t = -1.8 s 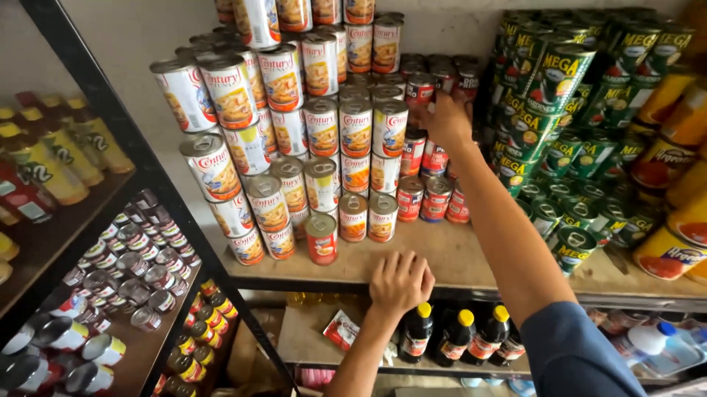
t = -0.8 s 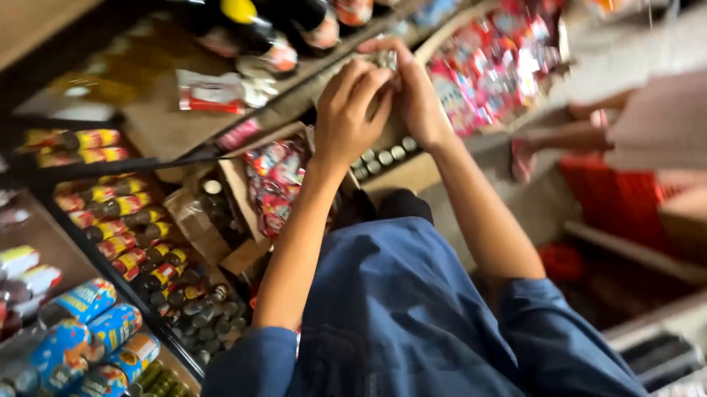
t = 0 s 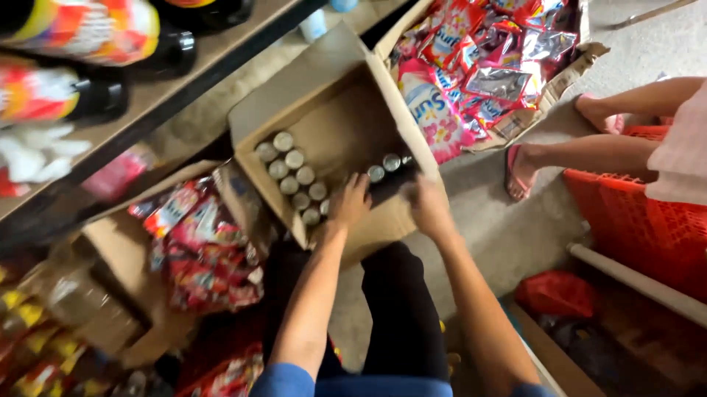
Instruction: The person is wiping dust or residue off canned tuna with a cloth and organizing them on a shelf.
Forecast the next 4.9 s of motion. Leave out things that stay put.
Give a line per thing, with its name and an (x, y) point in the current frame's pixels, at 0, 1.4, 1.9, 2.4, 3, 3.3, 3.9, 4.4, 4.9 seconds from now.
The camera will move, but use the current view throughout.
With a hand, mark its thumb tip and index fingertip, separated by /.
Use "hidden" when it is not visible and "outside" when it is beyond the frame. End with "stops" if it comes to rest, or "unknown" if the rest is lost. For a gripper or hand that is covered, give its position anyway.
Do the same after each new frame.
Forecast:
white wiping cloth: (407, 191) outside hidden hidden hidden hidden hidden hidden hidden
left hand: (370, 196)/(368, 179) outside outside outside unknown
right hand: (411, 192)/(412, 175) outside outside unknown

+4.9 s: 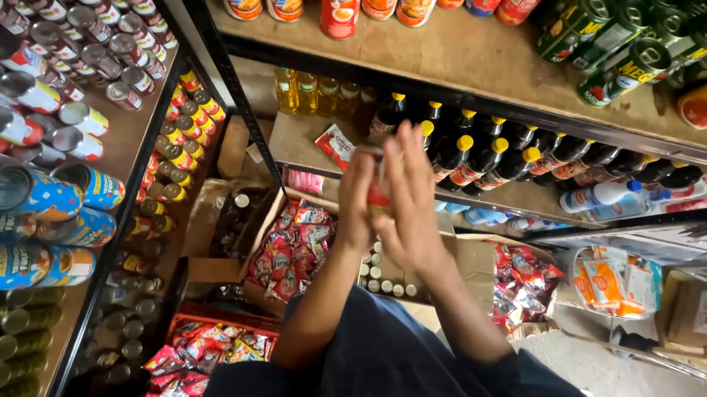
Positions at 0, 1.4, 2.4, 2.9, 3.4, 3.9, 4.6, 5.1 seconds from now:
small red-labeled can: (377, 180) (375, 159) (383, 174) (408, 151) (527, 180) (633, 244) (584, 200) (486, 164)
left hand: (370, 157)/(387, 137) (363, 150)/(369, 128) (395, 153)/(388, 130) (390, 148)/(400, 124) (514, 180)/(519, 160) (634, 225)/(636, 244) (590, 183)/(591, 188) (473, 149)/(471, 167)
right hand: (377, 227)/(385, 144) (367, 245)/(372, 169) (385, 210)/(397, 137) (386, 235)/(397, 168) (521, 209)/(568, 156) (618, 252)/(690, 228) (583, 208)/(639, 177) (493, 186)/(521, 120)

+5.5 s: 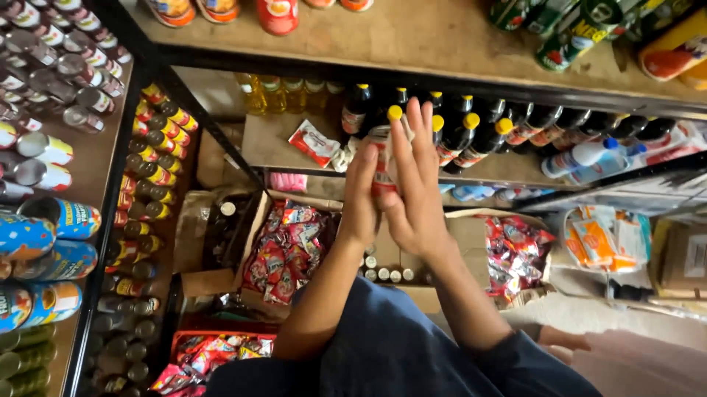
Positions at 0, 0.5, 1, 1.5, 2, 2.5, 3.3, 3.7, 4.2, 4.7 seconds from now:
small red-labeled can: (382, 162) (361, 171) (382, 182) (394, 189) (404, 184) (403, 191) (396, 185) (403, 205) (386, 190) (378, 190)
white wiping cloth: hidden hidden (442, 143) (416, 163) (430, 164) (426, 185) (420, 197) (415, 153) (407, 166) (405, 177)
left hand: (373, 149)/(395, 148) (337, 154)/(366, 141) (417, 213)/(369, 151) (413, 181)/(396, 162) (414, 178)/(409, 158) (420, 184)/(413, 165) (405, 187)/(403, 160) (415, 210)/(418, 190) (403, 173)/(392, 162) (391, 180)/(387, 165)
right hand: (386, 200)/(391, 122) (363, 241)/(366, 159) (434, 160)/(474, 128) (429, 181)/(404, 171) (439, 190)/(423, 181) (428, 191)/(420, 198) (405, 186)/(395, 188) (405, 176)/(398, 172) (407, 185)/(398, 185) (393, 193)/(384, 186)

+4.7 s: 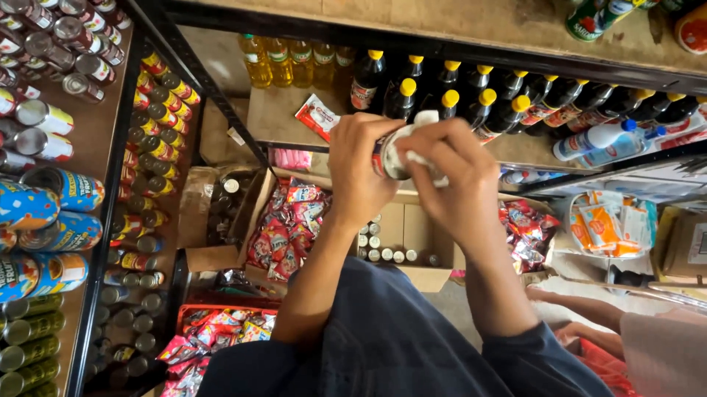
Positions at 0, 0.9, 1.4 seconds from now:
small red-labeled can: (391, 154) (426, 186) (476, 242)
white wiping cloth: (420, 138) (459, 174) (511, 227)
left hand: (404, 145)/(401, 126) (451, 181)/(434, 161) (469, 232)/(487, 221)
right hand: (407, 155)/(398, 147) (454, 197)/(446, 199) (511, 249)/(506, 253)

